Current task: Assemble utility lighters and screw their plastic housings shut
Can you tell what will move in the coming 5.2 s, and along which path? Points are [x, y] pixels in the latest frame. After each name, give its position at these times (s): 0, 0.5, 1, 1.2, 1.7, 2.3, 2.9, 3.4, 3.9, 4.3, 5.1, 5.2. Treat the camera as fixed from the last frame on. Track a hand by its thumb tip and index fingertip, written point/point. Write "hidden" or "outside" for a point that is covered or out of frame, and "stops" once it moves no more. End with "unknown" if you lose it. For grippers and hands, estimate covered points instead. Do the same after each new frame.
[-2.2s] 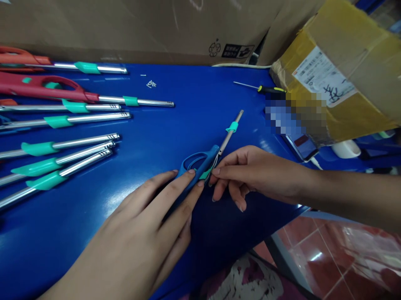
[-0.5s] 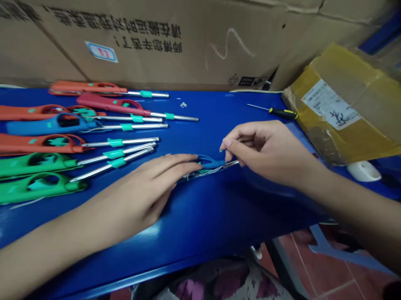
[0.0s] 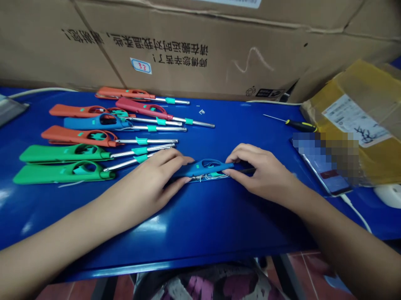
left hand: [191, 179]/[196, 163] [194, 183]/[202, 168] [192, 180]/[201, 165] [193, 177]/[201, 163] [194, 176]/[201, 159] [196, 178]/[202, 163] [198, 180]/[201, 164] [195, 184]/[199, 171] [195, 178]/[203, 158] [195, 179]/[204, 162] [199, 180]/[205, 167] [194, 172]/[202, 164]
right hand: [227, 170]/[228, 167] [236, 170]/[235, 168] [237, 175]/[234, 174] [238, 175]/[233, 173] [238, 170]/[233, 169] [238, 170]/[233, 170] [236, 172]/[234, 167] [235, 172]/[233, 167] [239, 169]/[229, 165] [234, 173]/[231, 172] [231, 169]/[230, 170] [235, 166]/[232, 161]

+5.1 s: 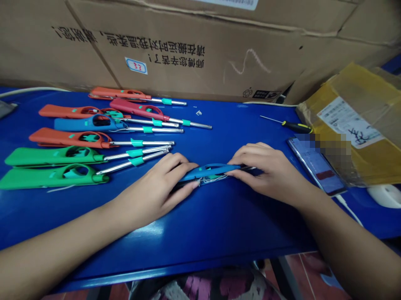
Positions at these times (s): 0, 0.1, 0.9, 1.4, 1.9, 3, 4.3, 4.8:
left hand: [196, 183]/[202, 169] [191, 175]/[199, 166] [198, 189]/[204, 171] [196, 188]/[204, 172] [196, 189]/[204, 173] [180, 183]/[190, 187] [186, 186]/[194, 171] [185, 186]/[192, 172]
right hand: [229, 172]/[228, 172] [232, 168]/[229, 163] [231, 172]/[235, 174] [229, 174]/[233, 173] [228, 178]/[231, 176] [235, 176]/[238, 173] [232, 172]/[228, 171] [232, 173]/[228, 170]

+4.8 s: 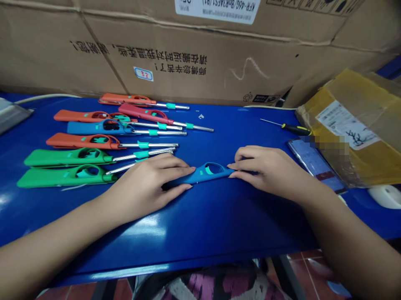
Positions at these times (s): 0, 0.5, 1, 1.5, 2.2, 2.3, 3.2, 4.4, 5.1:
blue utility lighter: [207, 173] [208, 175] [207, 176] [208, 176] [212, 172] [212, 173] [216, 176] [220, 180] [220, 180]
black and yellow screwdriver: [290, 127] [290, 127] [290, 127] [290, 127] [290, 127] [290, 127] [287, 125] [258, 127] [257, 133]
left hand: [189, 185]/[196, 172] [191, 188]/[197, 170] [192, 187]/[197, 180] [201, 193]/[207, 168] [187, 186]/[198, 167] [190, 190]/[200, 168] [189, 192]/[198, 176] [190, 115]/[191, 112] [208, 98]/[203, 99]
right hand: [233, 173]/[230, 171] [228, 172]/[230, 168] [224, 175]/[223, 173] [215, 189]/[209, 164] [234, 172]/[223, 165] [235, 170]/[223, 163] [288, 123]/[282, 118] [252, 136]/[250, 128] [247, 141]/[251, 131]

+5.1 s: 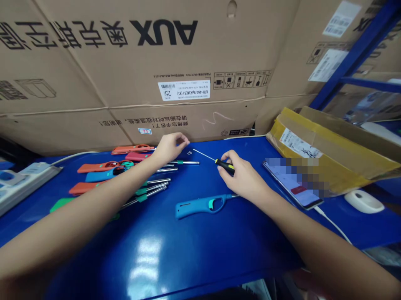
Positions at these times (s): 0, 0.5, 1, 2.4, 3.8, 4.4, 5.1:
black and yellow screwdriver: [221, 164] [190, 170] [188, 181] [191, 181] [134, 207] [135, 208] [120, 218]
small silver screw: [189, 143] [180, 160] [165, 192] [170, 193] [149, 227] [153, 225] hidden
left hand: [190, 141]/[187, 142] [170, 188]/[171, 181] [165, 185]/[168, 188] [172, 189]/[172, 198] [189, 233]/[188, 212] [189, 232]/[188, 212] [189, 229]/[189, 213]
right hand: [220, 170]/[222, 162] [211, 162]/[211, 165] [212, 165]/[213, 174] [211, 165]/[213, 176] [165, 178]/[175, 185] [166, 184]/[176, 188] [160, 220]/[122, 205]

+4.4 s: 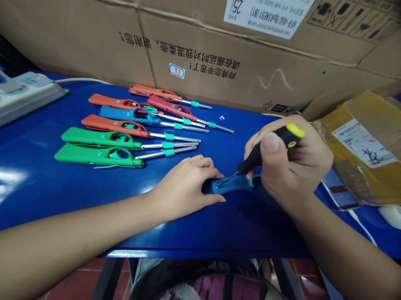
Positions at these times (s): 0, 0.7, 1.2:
black and yellow screwdriver: [257, 157] [253, 166] [250, 157]

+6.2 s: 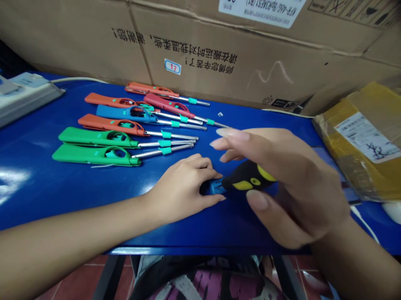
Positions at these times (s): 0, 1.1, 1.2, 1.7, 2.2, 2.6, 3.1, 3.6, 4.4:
blue utility lighter: [219, 187] [225, 187] [235, 184] [235, 187] [227, 184] [217, 174] [213, 176] [220, 165] [219, 169]
black and yellow screwdriver: [243, 178] [243, 173] [260, 156] [249, 115] [242, 109] stops
left hand: [224, 194]/[222, 181] [219, 191]/[218, 183] [218, 193]/[217, 184] [223, 203]/[228, 179] [221, 196]/[226, 177] [207, 162]/[214, 164] [217, 183]/[215, 169] [217, 175]/[222, 153] [216, 177]/[223, 159]
right hand: [249, 193]/[212, 169] [241, 180]/[220, 172] [267, 157]/[263, 130] [254, 114]/[256, 110] [240, 109]/[242, 101] [288, 97]/[273, 103] [264, 174]/[263, 171] [245, 169]/[238, 168] [245, 171]/[237, 174]

